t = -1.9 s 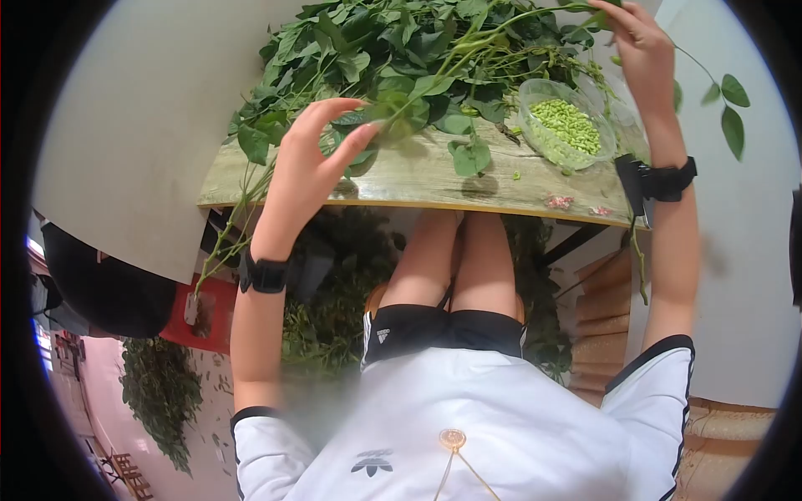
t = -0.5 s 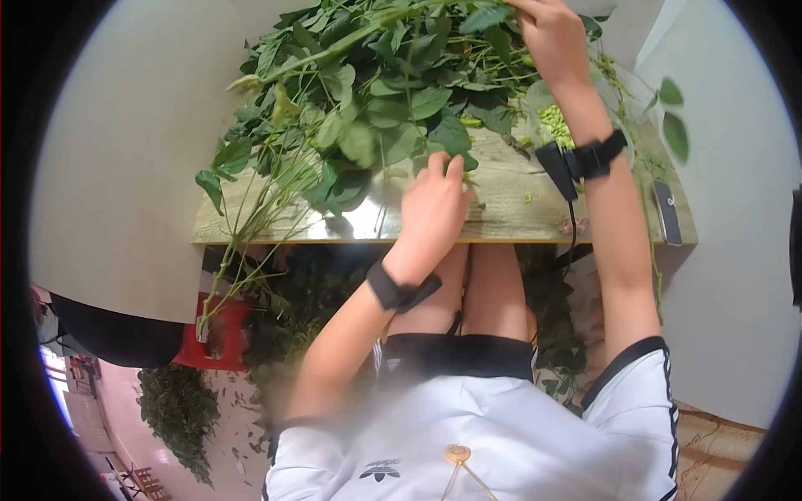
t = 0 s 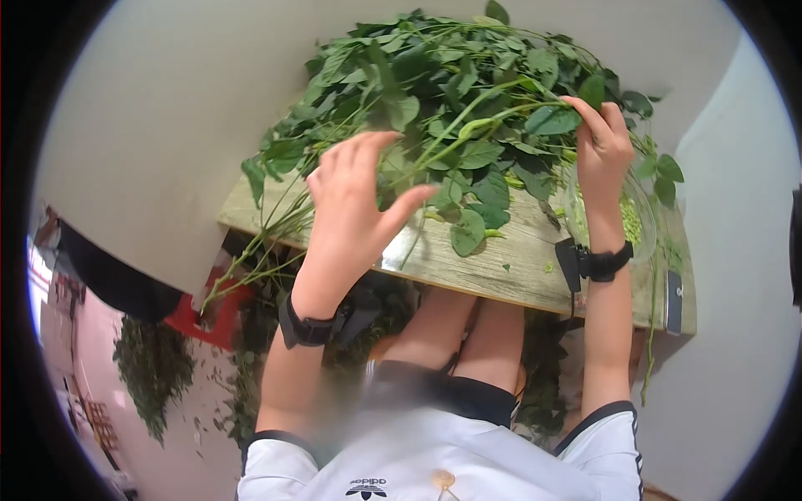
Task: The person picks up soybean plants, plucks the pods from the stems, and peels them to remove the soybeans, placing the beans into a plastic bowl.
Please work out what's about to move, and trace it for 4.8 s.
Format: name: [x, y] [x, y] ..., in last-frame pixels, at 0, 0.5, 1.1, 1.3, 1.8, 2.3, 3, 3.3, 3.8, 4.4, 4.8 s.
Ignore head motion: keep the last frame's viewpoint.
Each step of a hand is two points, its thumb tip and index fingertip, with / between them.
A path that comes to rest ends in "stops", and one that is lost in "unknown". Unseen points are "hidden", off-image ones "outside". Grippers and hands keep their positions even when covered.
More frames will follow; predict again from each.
leafy soybean plant: [470, 123] [441, 164] [422, 151] [419, 162] [433, 174] [443, 153] [493, 77] [494, 79] [495, 98] [628, 133] [609, 143]
plump green soybean pod: [475, 128] [432, 185] [446, 135] [444, 140] [456, 149] hidden hidden hidden hidden hidden hidden
cluster of soybean pods: hidden [373, 291] [366, 263] [356, 263] [388, 285] [348, 276] [387, 105] [385, 104] [393, 154] [354, 269] [481, 204]
left hand: [415, 180]/[387, 135] [368, 227]/[333, 186] [329, 292]/[300, 257] [324, 284]/[313, 266] [334, 298]/[328, 299] [306, 270]/[305, 296] [497, 227]/[500, 199] [410, 162]/[386, 162] [374, 125]/[390, 137] [364, 236]/[362, 266] [478, 203]/[476, 220]
right hand: [581, 119]/[569, 97] [540, 99]/[524, 70] [560, 66]/[545, 36] [562, 80]/[547, 51] [551, 86]/[537, 72] [536, 109]/[523, 96] [591, 109]/[592, 101] [601, 117]/[600, 105] [611, 131]/[606, 113] [696, 135]/[693, 123] [666, 127]/[669, 118]

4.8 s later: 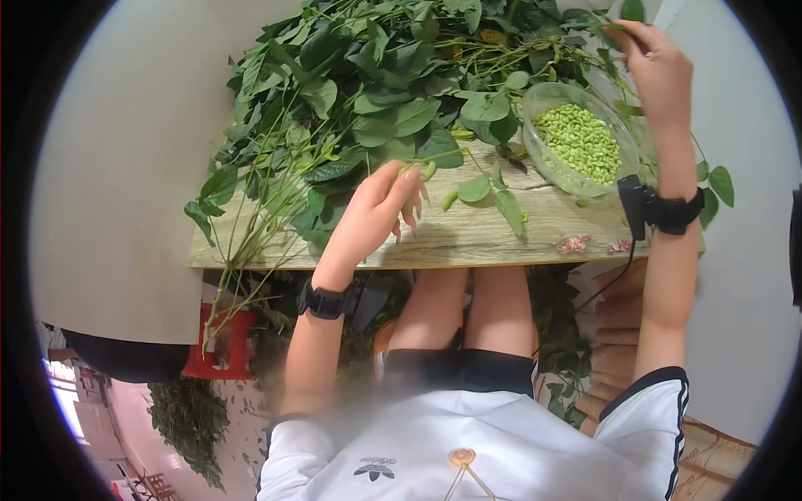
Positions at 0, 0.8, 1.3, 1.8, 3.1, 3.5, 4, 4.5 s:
leafy soybean plant: [551, 63] [399, 131] [553, 58] [560, 68] [481, 96] [543, 89] [476, 154] [438, 187]
plump green soybean pod: hidden hidden hidden hidden hidden [513, 131] [497, 163] [480, 196]
cluster of soybean pods: [420, 172] [419, 170] [419, 170] [445, 181] stops
left hand: [413, 172]/[419, 191] [406, 168]/[412, 191] [422, 189]/[405, 142] [419, 190]/[421, 160] [446, 109]/[433, 167] [337, 145]/[383, 164] [422, 191]/[439, 135] [394, 225]/[386, 193]
right hand: [615, 29]/[615, 18] [479, 92]/[471, 88] outside outside outside outside [507, 132]/[471, 83] [454, 107]/[440, 95]

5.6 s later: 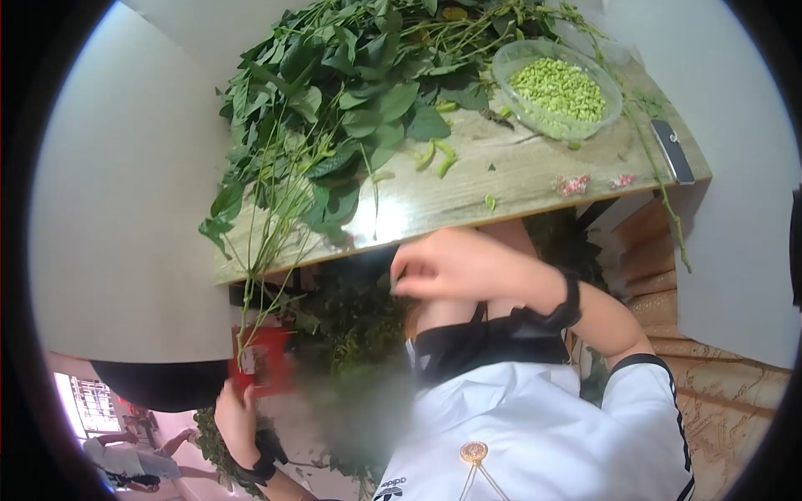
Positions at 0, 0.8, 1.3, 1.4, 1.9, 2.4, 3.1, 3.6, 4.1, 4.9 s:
plump green soybean pod: hidden [438, 83] [443, 109] [443, 113] [442, 101] [441, 104] [445, 108] stops
left hand: [252, 395]/[241, 387] [439, 78]/[450, 105] [434, 95]/[445, 114] [441, 99]/[451, 121] [433, 95]/[434, 121] [427, 102]/[440, 110] [442, 110]/[450, 122] [450, 103]/[457, 116] [435, 110]/[450, 115] [432, 117]/[444, 123]
right hand: [405, 287]/[406, 277] [447, 95]/[442, 74] [436, 123]/[450, 107] [437, 130]/[447, 122] [447, 107]/[458, 106] [451, 114]/[460, 108] [450, 95]/[454, 122] [450, 97]/[451, 122] [452, 93]/[459, 112] [453, 99]/[462, 120]

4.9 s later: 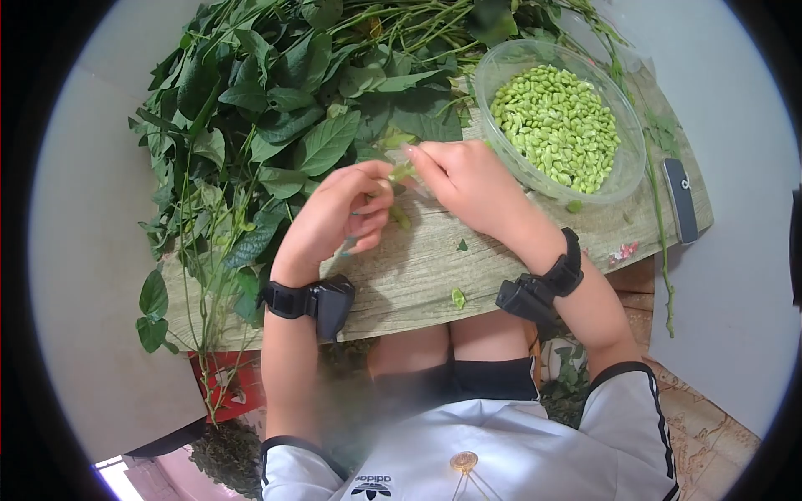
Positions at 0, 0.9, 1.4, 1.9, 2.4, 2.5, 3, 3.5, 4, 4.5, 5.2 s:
curved green soybean pod: hidden [378, 232] [379, 214] [380, 195] [392, 163] [395, 160] [378, 173] [377, 174] [378, 174] [374, 177] [392, 183]
left hand: [378, 181]/[397, 187] [430, 47]/[451, 46] [379, 239]/[347, 223] [389, 202]/[382, 192] [375, 165]/[379, 175] [372, 161]/[380, 184] [358, 172]/[374, 187] [366, 181]/[379, 189] [368, 178]/[380, 184] [365, 181]/[378, 185] [380, 195]/[392, 186]
right hand: [410, 155]/[423, 180] [398, 179]/[421, 189] [598, 318]/[606, 305] [394, 193]/[393, 146] [391, 178]/[402, 170] [391, 181]/[405, 164] [396, 193]/[394, 163] [390, 194]/[397, 172] [391, 197]/[405, 178] [392, 197]/[395, 175] [387, 159]/[376, 183]

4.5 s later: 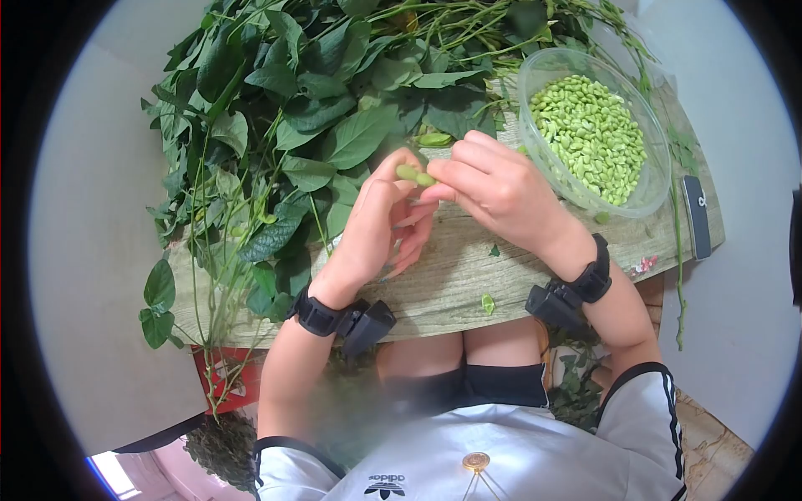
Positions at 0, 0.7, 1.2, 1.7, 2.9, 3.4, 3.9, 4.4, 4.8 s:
curved green soybean pod: [415, 175] [433, 183] [436, 176] [430, 173] hidden hidden hidden hidden hidden
cluster of soybean pods: hidden hidden hidden hidden [416, 149] [439, 153] [424, 145] [437, 169] [443, 152]
left hand: [407, 178]/[420, 184] [422, 195]/[433, 186] [436, 181]/[443, 194] [408, 183]/[428, 184] [432, 130]/[423, 130] [456, 175]/[460, 185] [434, 165]/[440, 164] [437, 180]/[448, 165] [442, 166]/[452, 175]
right hand: [434, 197]/[440, 175] [433, 158]/[416, 182] [436, 162]/[426, 172] [439, 152]/[429, 160] [459, 142]/[476, 65] [457, 138]/[482, 60] [434, 180]/[428, 129] [455, 161]/[429, 151] [461, 132]/[436, 128]

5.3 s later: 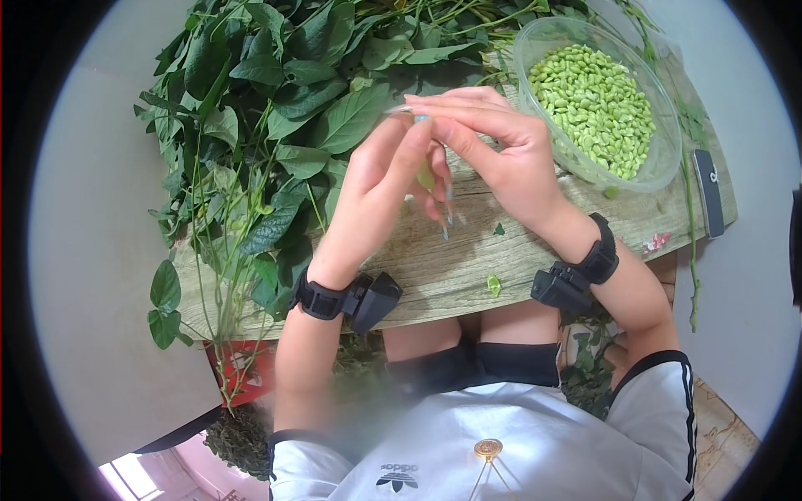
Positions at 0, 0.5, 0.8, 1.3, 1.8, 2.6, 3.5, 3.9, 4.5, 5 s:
cluster of soybean pods: [425, 165] [429, 130] [427, 131] [425, 129] [412, 122] [417, 130] [362, 329] [315, 381] [345, 367] hidden
small green soybean pod: hidden hidden hidden hidden hidden hidden hidden [381, 198] [394, 221] [458, 280]
left hand: [418, 123]/[444, 137] [428, 141]/[439, 147] [416, 139]/[430, 147] [421, 143]/[429, 160] [411, 137]/[426, 150] [421, 144]/[424, 149] [332, 339]/[370, 344] [296, 376]/[328, 382] [344, 379]/[346, 382] [368, 423]/[369, 395]
right hand: [436, 131]/[418, 111] [441, 122]/[424, 119] [438, 124]/[424, 115] [440, 126]/[423, 120] [433, 131]/[423, 112] [432, 127]/[427, 115] [403, 230]/[442, 203] [374, 215]/[405, 191] [393, 232]/[422, 210] [461, 289]/[486, 270]

